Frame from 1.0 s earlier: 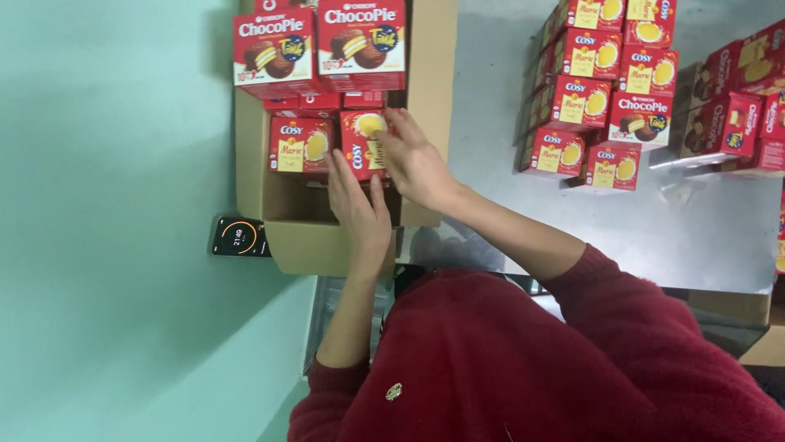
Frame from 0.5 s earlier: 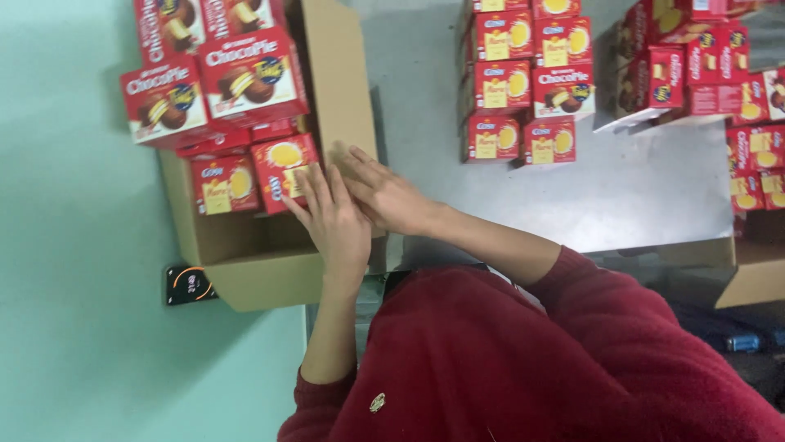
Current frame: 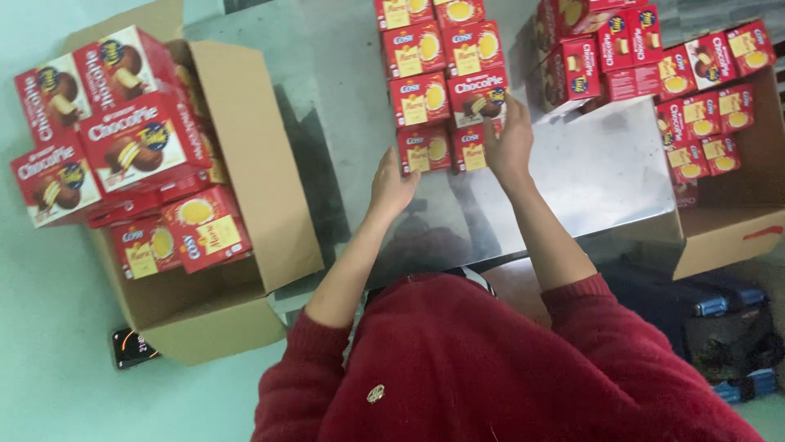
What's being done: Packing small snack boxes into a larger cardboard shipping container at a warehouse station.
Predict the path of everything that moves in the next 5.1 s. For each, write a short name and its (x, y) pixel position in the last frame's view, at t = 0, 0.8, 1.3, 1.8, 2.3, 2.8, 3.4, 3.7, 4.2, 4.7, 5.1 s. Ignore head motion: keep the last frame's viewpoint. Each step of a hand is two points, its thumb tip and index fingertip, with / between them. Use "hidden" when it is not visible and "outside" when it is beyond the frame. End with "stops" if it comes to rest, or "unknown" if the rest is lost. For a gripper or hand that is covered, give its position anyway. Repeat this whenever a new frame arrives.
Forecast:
red Cosy Marie biscuit box: (420, 99) (424, 96) (428, 103) (403, 128) (219, 224) (77, 286) (118, 256) (109, 253) (110, 261) stops
red and white ChocoPie box: (480, 98) (482, 95) (485, 101) (479, 90) (320, 143) (168, 235) (144, 233) (153, 222) (147, 231) stops
left hand: (419, 175)/(391, 148) (438, 102)/(405, 104) (430, 110)/(393, 106) (405, 148)/(374, 127) (205, 259)/(179, 220) (79, 302)/(73, 306) (115, 270)/(76, 294) (107, 265)/(72, 292) (95, 289)/(37, 316) (382, 178)/(344, 147) (422, 158)/(391, 157)
right hand: (487, 120)/(506, 92) (483, 100)/(499, 100) (492, 109)/(516, 95) (504, 94)/(520, 67) (351, 147)/(346, 99) (172, 220)/(175, 191) (147, 262)/(124, 211) (158, 273)/(130, 219) (200, 250)/(180, 200) (459, 120)/(487, 98) (472, 143)/(500, 135)

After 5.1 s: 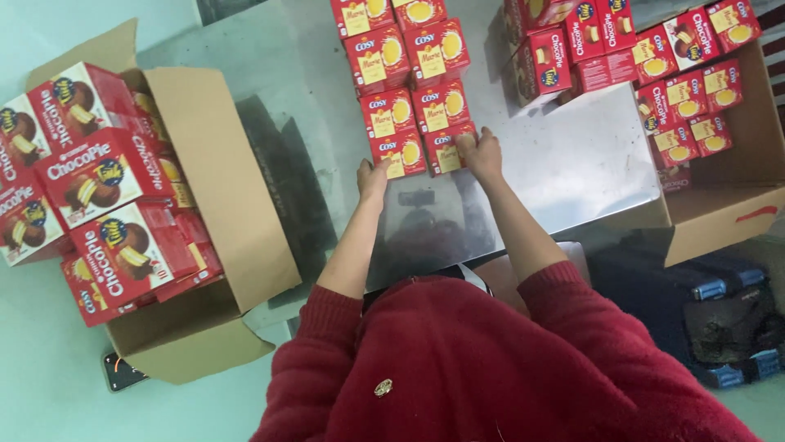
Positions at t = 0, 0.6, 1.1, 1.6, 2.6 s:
small red Cosy Marie biscuit box: (399, 155) (399, 169) (349, 236) (309, 255) (309, 231)
small red Cosy Marie biscuit box: (450, 149) (453, 167) (385, 187) (322, 186) (300, 187)
left hand: (398, 157)/(370, 157) (401, 170)/(372, 166) (351, 236)/(336, 234) (311, 260)/(310, 268) (311, 238)/(316, 241)
right hand: (449, 138)/(478, 128) (450, 161)/(472, 152) (391, 179)/(407, 159) (332, 184)/(357, 171) (309, 199)/(324, 164)

